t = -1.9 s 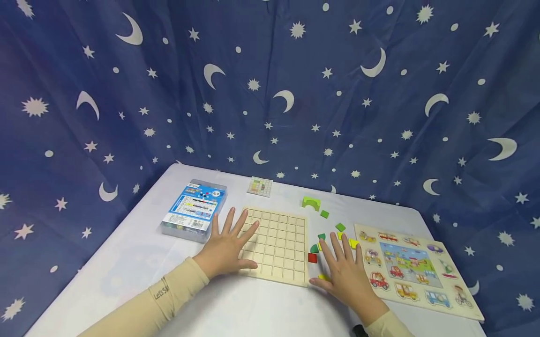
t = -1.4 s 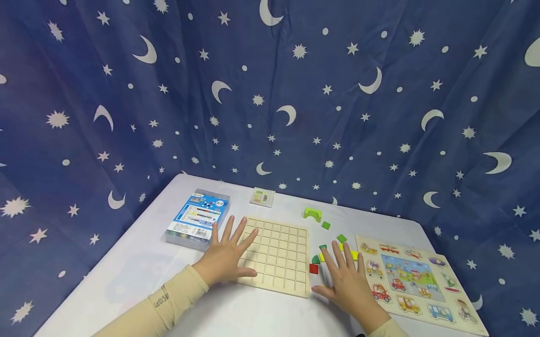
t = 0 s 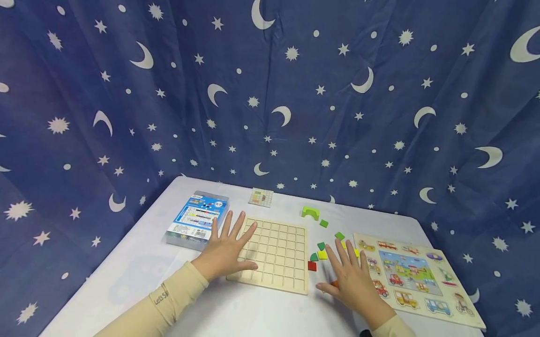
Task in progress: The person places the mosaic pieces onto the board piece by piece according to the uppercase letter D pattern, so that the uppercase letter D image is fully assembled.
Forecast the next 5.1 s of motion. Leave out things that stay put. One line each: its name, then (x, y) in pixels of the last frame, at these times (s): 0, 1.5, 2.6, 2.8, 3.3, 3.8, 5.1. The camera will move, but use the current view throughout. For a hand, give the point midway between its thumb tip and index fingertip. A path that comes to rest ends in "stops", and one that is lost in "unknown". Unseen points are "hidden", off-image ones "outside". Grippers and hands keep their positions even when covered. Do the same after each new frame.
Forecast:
light green square tile: (339, 236) (339, 236) (339, 236) (339, 236) (338, 233) (325, 228) (267, 229)
orange square tile: hidden (352, 275) (339, 256) stops
left hand: (255, 244) (243, 265) stops
right hand: (319, 265) (351, 278) (337, 259) (336, 249) (338, 237) (324, 230) (266, 231)

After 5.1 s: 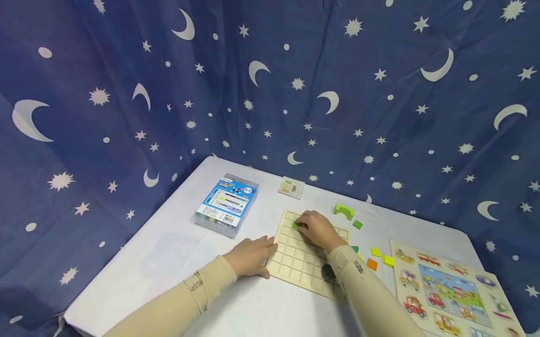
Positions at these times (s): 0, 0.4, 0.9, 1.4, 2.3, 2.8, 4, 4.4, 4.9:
light green square tile: (358, 225) (358, 225) (357, 224) (356, 224) (356, 224) (356, 225) (306, 228) stops
right hand: (294, 226) (304, 223) (349, 221) (357, 226) (357, 226) (357, 226) (307, 228) stops

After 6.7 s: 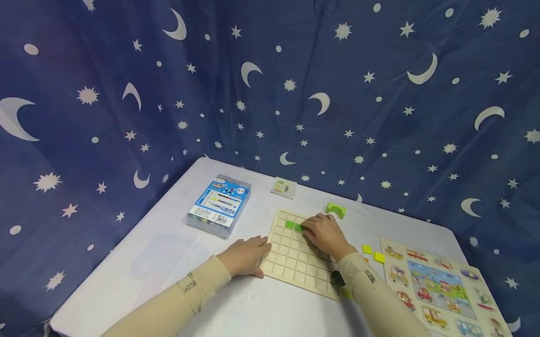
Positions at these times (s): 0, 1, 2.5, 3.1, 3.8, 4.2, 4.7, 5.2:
yellow square tile: (380, 256) (378, 256) (326, 236) (308, 230) stops
right hand: (302, 229) (376, 260) (323, 237) (307, 231) unknown

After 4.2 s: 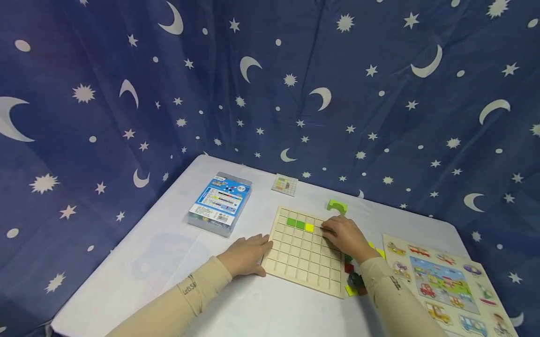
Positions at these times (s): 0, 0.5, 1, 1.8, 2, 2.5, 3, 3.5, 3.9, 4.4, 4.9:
yellow square tile: (381, 253) (381, 252) (381, 252) (378, 253) (372, 250) (337, 238) (295, 232) (289, 231) stops
right hand: (321, 231) (365, 247) (375, 254) (375, 254) (370, 251) (335, 238) (295, 232) (289, 231) (287, 230) (301, 231) (351, 238)

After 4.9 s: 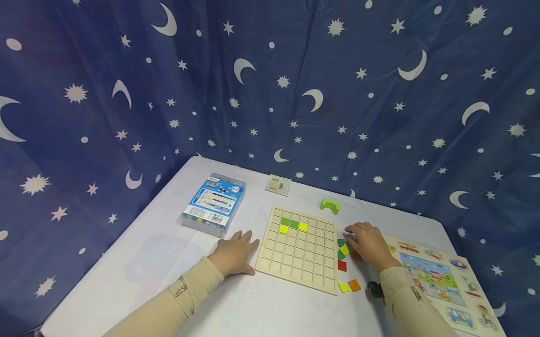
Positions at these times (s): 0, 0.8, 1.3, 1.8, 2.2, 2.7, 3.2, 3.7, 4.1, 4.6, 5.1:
yellow square tile: (360, 242) (358, 243) (358, 243) (350, 235) (320, 231) (282, 237) stops
right hand: (344, 236) (357, 244) (357, 244) (348, 237) (319, 233) (282, 237) (282, 237) (286, 239) (316, 241) (343, 251) (345, 250)

